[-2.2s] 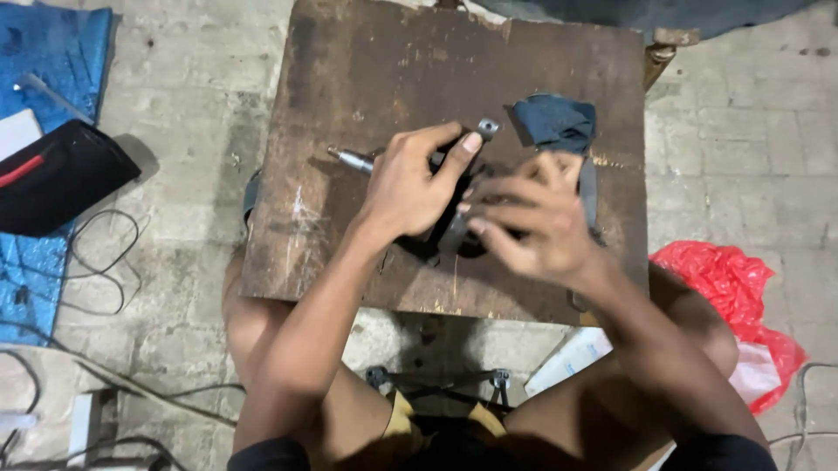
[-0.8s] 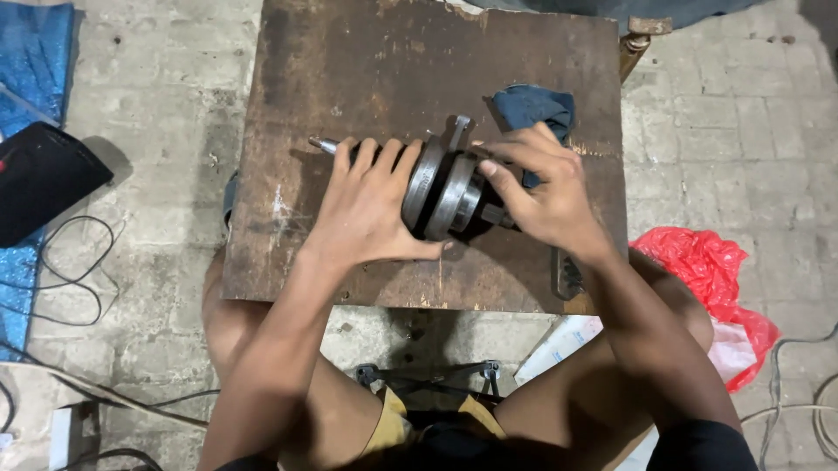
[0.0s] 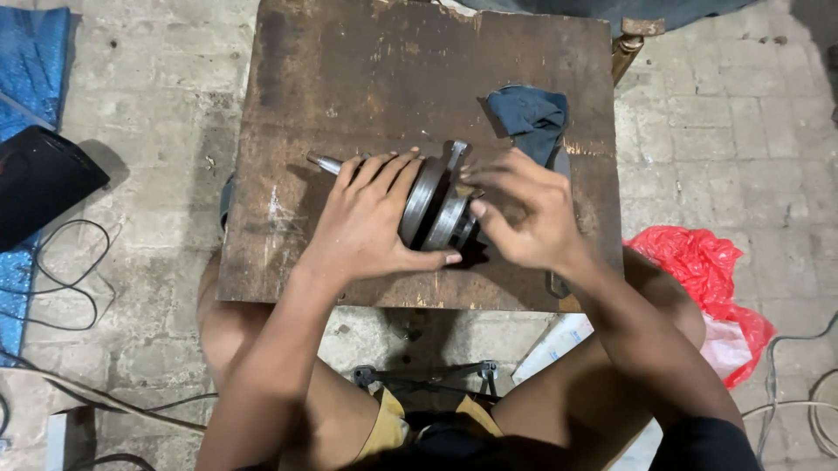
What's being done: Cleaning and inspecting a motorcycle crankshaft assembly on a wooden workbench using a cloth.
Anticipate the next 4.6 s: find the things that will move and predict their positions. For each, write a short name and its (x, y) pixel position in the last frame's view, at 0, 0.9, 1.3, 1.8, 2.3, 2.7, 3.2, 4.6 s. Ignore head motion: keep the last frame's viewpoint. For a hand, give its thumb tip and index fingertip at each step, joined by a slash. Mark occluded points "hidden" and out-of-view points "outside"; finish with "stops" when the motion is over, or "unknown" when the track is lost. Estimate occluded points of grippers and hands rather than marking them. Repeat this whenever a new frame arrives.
small folded piece of sandpaper: (463, 188) (430, 244) (448, 197) (442, 199) (456, 192) (465, 193) (483, 190) hidden
left hand: (454, 262)/(414, 159) (433, 269)/(412, 163) (441, 257)/(418, 166) (444, 254)/(419, 165) (452, 250)/(427, 164) (433, 259)/(437, 172) (429, 251)/(438, 165) (447, 248)/(440, 163)
right hand: (477, 206)/(467, 182) (436, 249)/(436, 245) (459, 200)/(458, 197) (454, 196)/(453, 197) (461, 202)/(466, 197) (474, 207)/(472, 193) (474, 197)/(486, 183) (457, 205)/(453, 189)

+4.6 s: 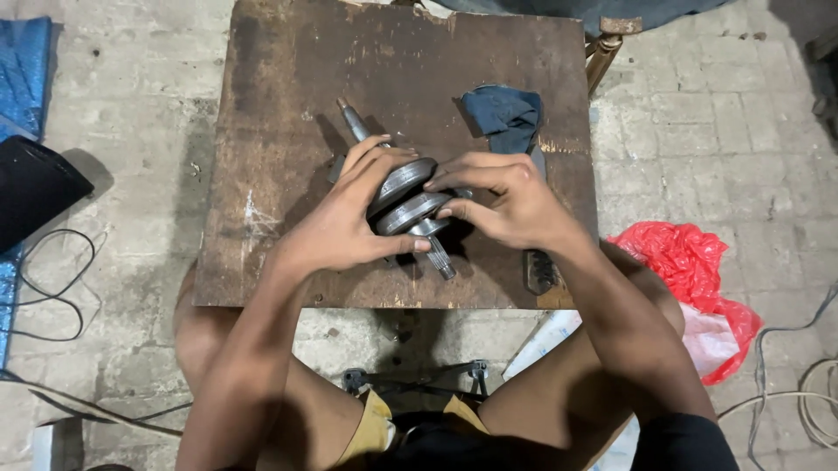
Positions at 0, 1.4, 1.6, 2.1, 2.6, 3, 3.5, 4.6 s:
steel crankshaft assembly with connecting rod: (407, 201) (407, 202) (409, 199) (409, 200) (413, 198) (414, 197) (424, 193) (424, 198)
left hand: (429, 249)/(420, 165) (429, 253)/(421, 170) (432, 252)/(423, 167) (432, 252)/(418, 166) (436, 246)/(420, 164) (397, 253)/(379, 142) (387, 241)/(379, 187) (406, 230)/(407, 171)
right hand: (437, 206)/(433, 190) (434, 207)/(435, 196) (417, 223)/(432, 189) (444, 208)/(443, 192) (428, 215)/(436, 185) (455, 213)/(450, 186) (462, 201)/(460, 185) (455, 224)/(477, 220)

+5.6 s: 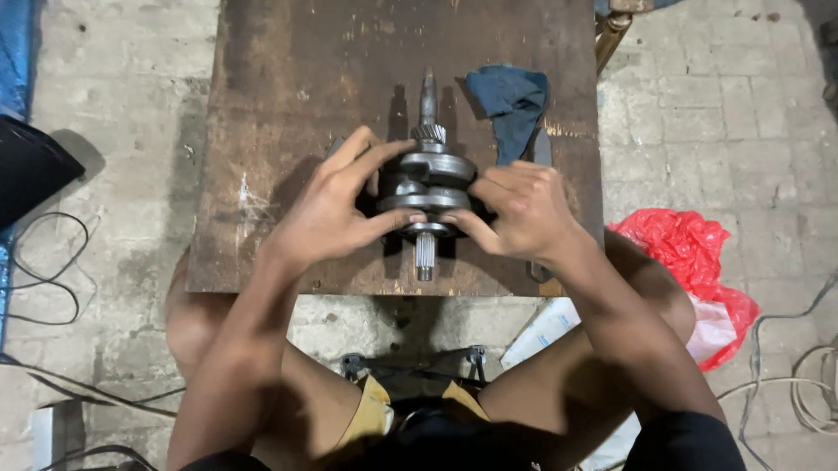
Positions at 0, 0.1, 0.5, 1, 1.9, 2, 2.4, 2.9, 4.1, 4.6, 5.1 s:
steel crankshaft assembly with connecting rod: (427, 184) (430, 183) (437, 183) (438, 180) (450, 177) (448, 178) (447, 179) (444, 180) (444, 186) (410, 204) (411, 203)
small folded piece of sandpaper: hidden hidden hidden hidden hidden hidden hidden hidden (493, 192) (505, 161) (452, 189)
left hand: (412, 215)/(411, 148) (415, 216)/(414, 147) (398, 215)/(398, 160) (410, 220)/(404, 158) (414, 217)/(417, 152) (414, 220)/(416, 155) (413, 220)/(416, 155) (414, 220)/(417, 155) (414, 231)/(404, 175) (402, 270)/(386, 150) (422, 248)/(405, 154)
right hand: (453, 210)/(481, 202) (449, 211)/(480, 203) (448, 207)/(454, 156) (441, 204)/(455, 150) (453, 196)/(479, 145) (468, 205)/(478, 152) (468, 206)/(477, 152) (440, 210)/(478, 144) (500, 192)/(505, 175) (521, 169)/(521, 161) (470, 195)/(464, 186)

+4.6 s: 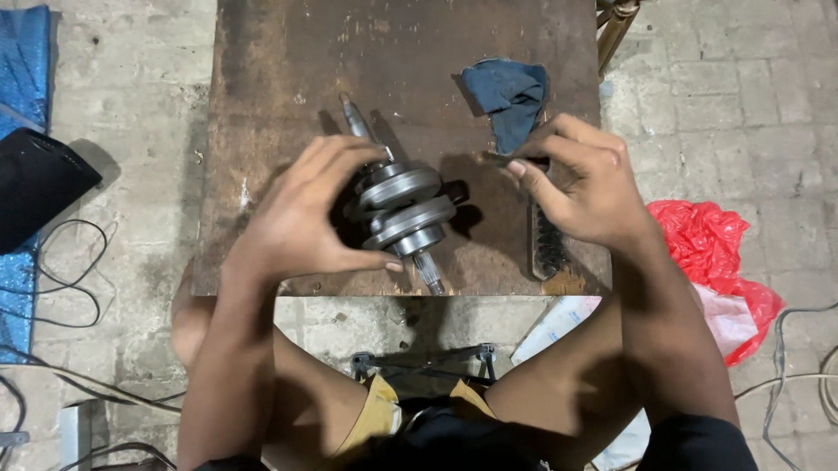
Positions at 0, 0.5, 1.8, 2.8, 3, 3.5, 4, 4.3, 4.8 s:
small folded piece of sandpaper: (500, 160) (445, 191) hidden hidden (408, 242) (403, 241) hidden hidden hidden
left hand: (397, 273)/(378, 152) (417, 250)/(397, 156) (424, 260)/(404, 175) (430, 256)/(403, 177) (416, 255)/(401, 175) (422, 253)/(401, 179) (432, 260)/(404, 181) stops
right hand: (517, 168)/(517, 159) (464, 196)/(457, 187) (465, 216)/(437, 192) (466, 203)/(432, 196) (445, 231)/(414, 226) (432, 258)/(408, 230) (455, 188)/(462, 206) (457, 184)/(452, 212) (451, 200)/(443, 184)

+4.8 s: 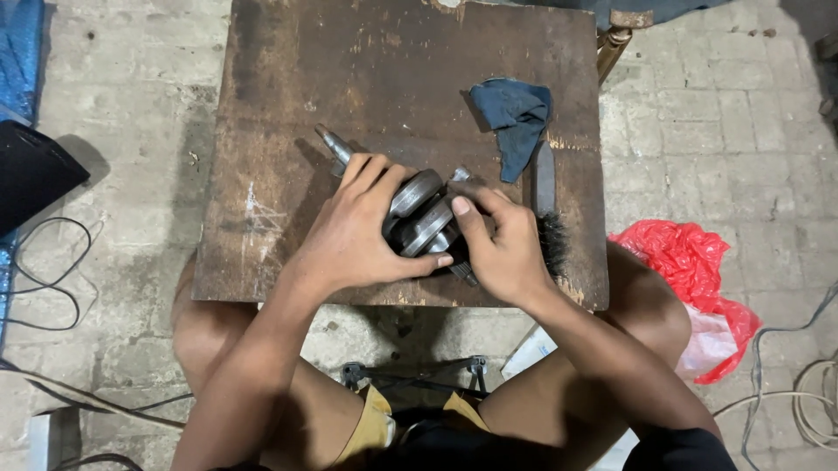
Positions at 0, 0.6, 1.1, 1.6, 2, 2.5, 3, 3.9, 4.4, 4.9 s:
small folded piece of sandpaper: hidden (437, 195) (454, 190) (462, 181) (433, 231) (431, 233) (435, 241) (463, 178) stops
left hand: (441, 263)/(416, 183) (465, 243)/(405, 136) (445, 258)/(438, 169) (461, 272)/(439, 168) (448, 257)/(436, 181) (441, 256)/(434, 168) (444, 259)/(437, 172) (438, 252)/(440, 163) stops
right hand: (462, 206)/(452, 191) (449, 224)/(439, 194) (475, 199)/(471, 173) (482, 209)/(462, 188) (462, 219)/(436, 224) (465, 220)/(439, 228) (464, 231)/(439, 231) (489, 194)/(475, 200) (485, 193)/(467, 198) (487, 194)/(465, 196)

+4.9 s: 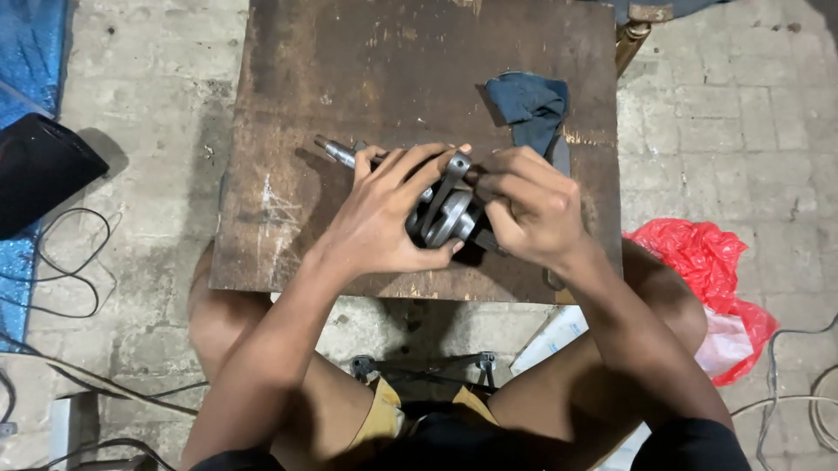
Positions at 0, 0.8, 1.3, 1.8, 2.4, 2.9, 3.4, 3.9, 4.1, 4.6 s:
small folded piece of sandpaper: (475, 175) (453, 205) (453, 205) (460, 200) (472, 179) (480, 171) (478, 177) hidden hidden hidden
right hand: (501, 189)/(479, 191) (461, 215)/(460, 212) (465, 211)/(461, 209) (467, 209)/(464, 208) (472, 191)/(476, 182) (485, 185)/(479, 179) (478, 198)/(474, 191) (461, 220)/(458, 221) stops

